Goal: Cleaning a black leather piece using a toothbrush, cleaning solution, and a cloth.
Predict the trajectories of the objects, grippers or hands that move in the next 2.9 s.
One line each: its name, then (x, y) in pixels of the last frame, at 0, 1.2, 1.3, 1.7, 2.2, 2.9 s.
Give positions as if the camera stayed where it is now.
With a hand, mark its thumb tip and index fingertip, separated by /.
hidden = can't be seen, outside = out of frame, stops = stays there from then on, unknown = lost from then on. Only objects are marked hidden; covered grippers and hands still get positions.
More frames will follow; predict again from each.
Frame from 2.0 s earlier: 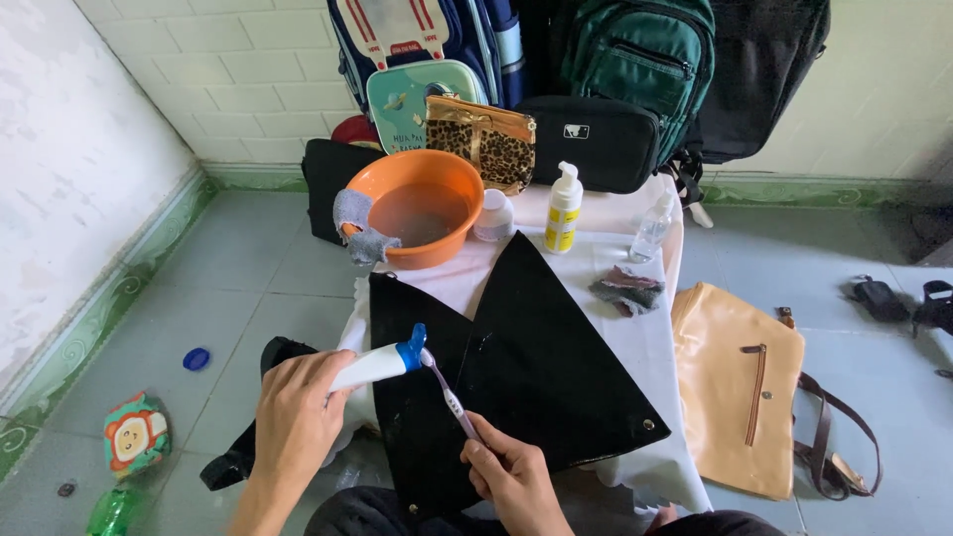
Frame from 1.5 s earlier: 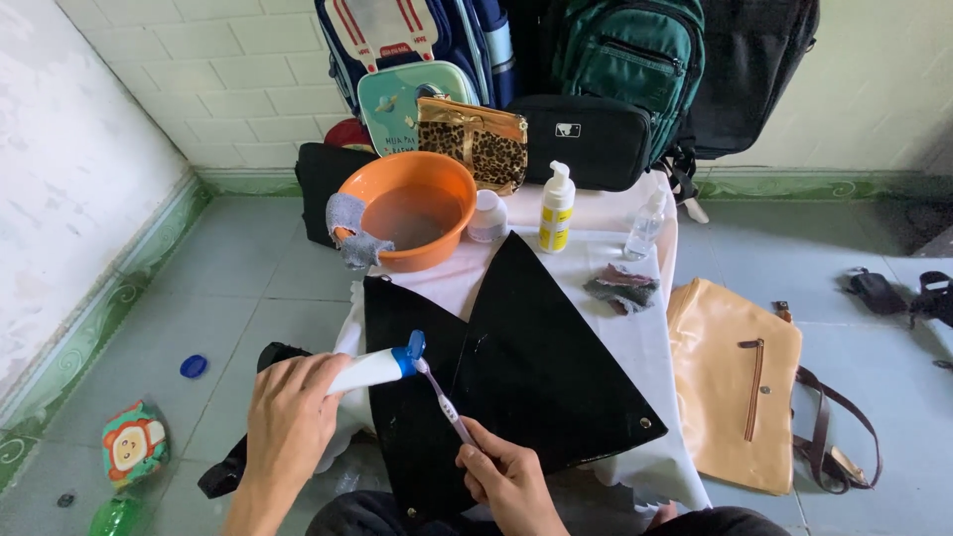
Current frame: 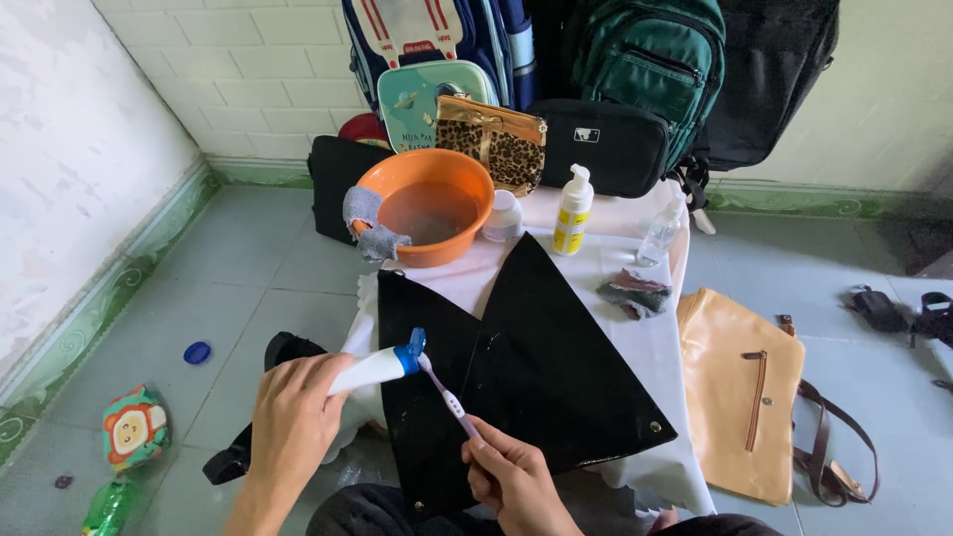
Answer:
white bottle with blue cap: (369, 371) (493, 228) (537, 227) (623, 210) (608, 205) (613, 220)
purple and white toothbrush: (454, 406) (474, 401) (476, 398) (450, 374) (471, 387) (501, 372)
left hand: (343, 396)/(347, 357) (507, 241)/(472, 199) (549, 236)/(520, 182) (629, 222)/(643, 156) (628, 218)/(640, 170) (520, 373)/(502, 390)
right hand: (477, 441)/(460, 422) (524, 438)/(487, 408) (526, 439)/(487, 407) (512, 429)/(495, 414) (493, 438)/(488, 403) (523, 431)/(511, 398)

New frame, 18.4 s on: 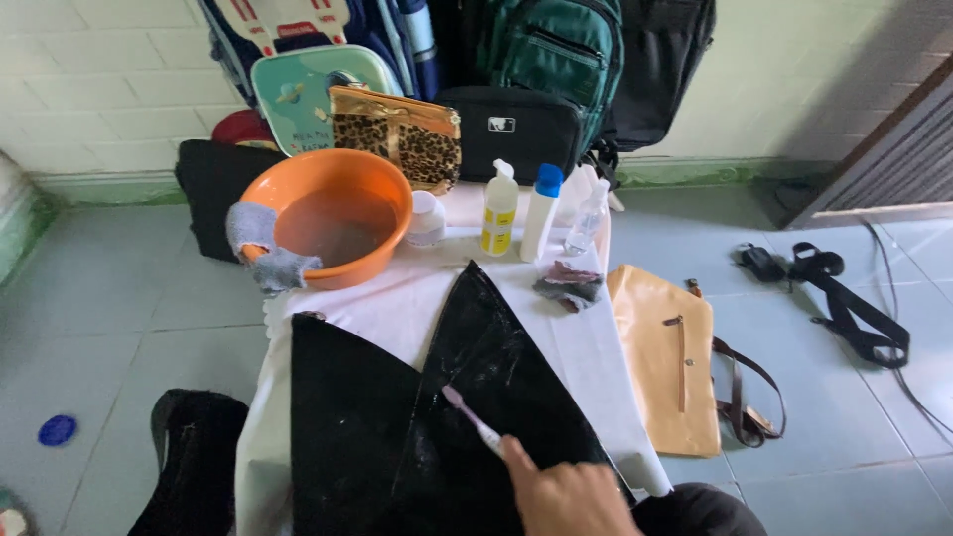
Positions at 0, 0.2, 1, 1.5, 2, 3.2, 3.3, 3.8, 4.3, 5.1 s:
purple and white toothbrush: (490, 435) (518, 360) (497, 343) (506, 334) (512, 348) (526, 347) (532, 338) (529, 343) (525, 327) (502, 374)
right hand: (527, 471)/(521, 433) (539, 399)/(543, 370) (521, 363)/(524, 349) (534, 362)/(532, 330) (541, 373)/(538, 341) (553, 371)/(546, 344) (557, 356)/(551, 330) (557, 362)/(552, 346) (551, 344)/(545, 336) (548, 392)/(524, 355)

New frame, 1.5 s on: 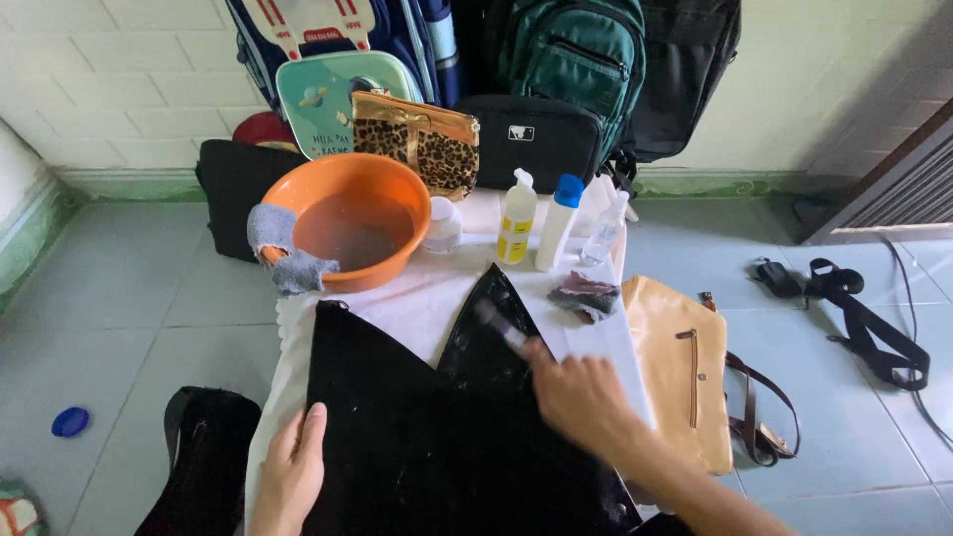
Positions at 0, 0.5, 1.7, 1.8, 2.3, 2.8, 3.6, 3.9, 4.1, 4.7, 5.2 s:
purple and white toothbrush: (517, 341) (522, 355) (536, 354) (543, 345) (540, 350) (535, 334) (512, 381) (526, 349) (540, 391) (576, 351) (540, 302)
left hand: (318, 413)/(325, 417) (315, 413)/(316, 408) (328, 393)/(334, 352) stops
right hand: (544, 370)/(542, 337) (551, 380)/(548, 348) (564, 379)/(556, 352) (568, 364)/(562, 338) (568, 369)/(562, 354) (561, 351)/(555, 343) (557, 400)/(534, 362) (567, 381)/(547, 341) (597, 409)/(561, 379) (611, 379)/(586, 349) (574, 324)/(560, 296)

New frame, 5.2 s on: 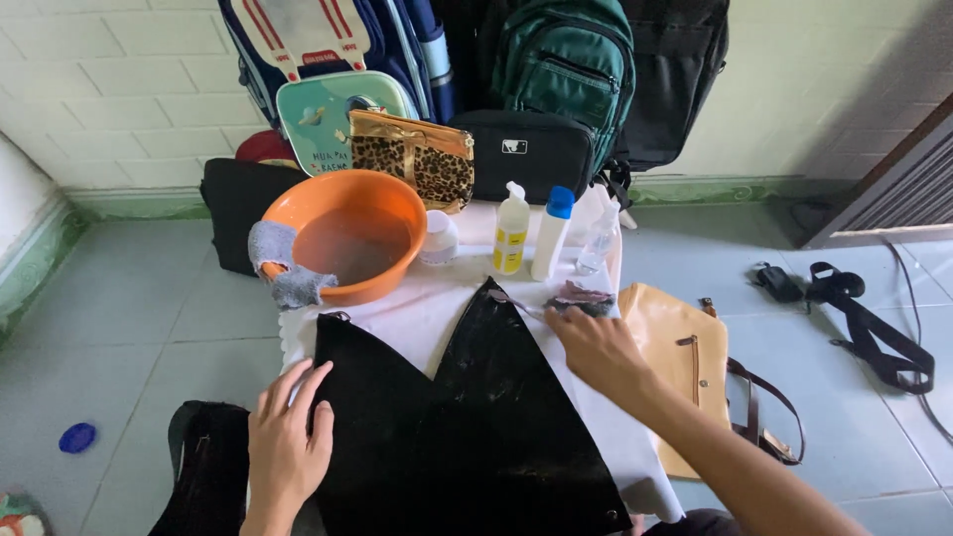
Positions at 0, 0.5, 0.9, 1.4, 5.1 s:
purple and white toothbrush: (538, 313) (560, 328) (574, 350) (548, 358) (534, 369)
left hand: (326, 410)/(329, 368) (326, 411)/(330, 367) (327, 411)/(329, 368) (327, 410)/(331, 367) (336, 470)/(350, 482)
right hand: (572, 335)/(557, 306) (607, 353)/(575, 318) (622, 372)/(591, 339) (583, 398)/(560, 359) (555, 382)/(552, 371)

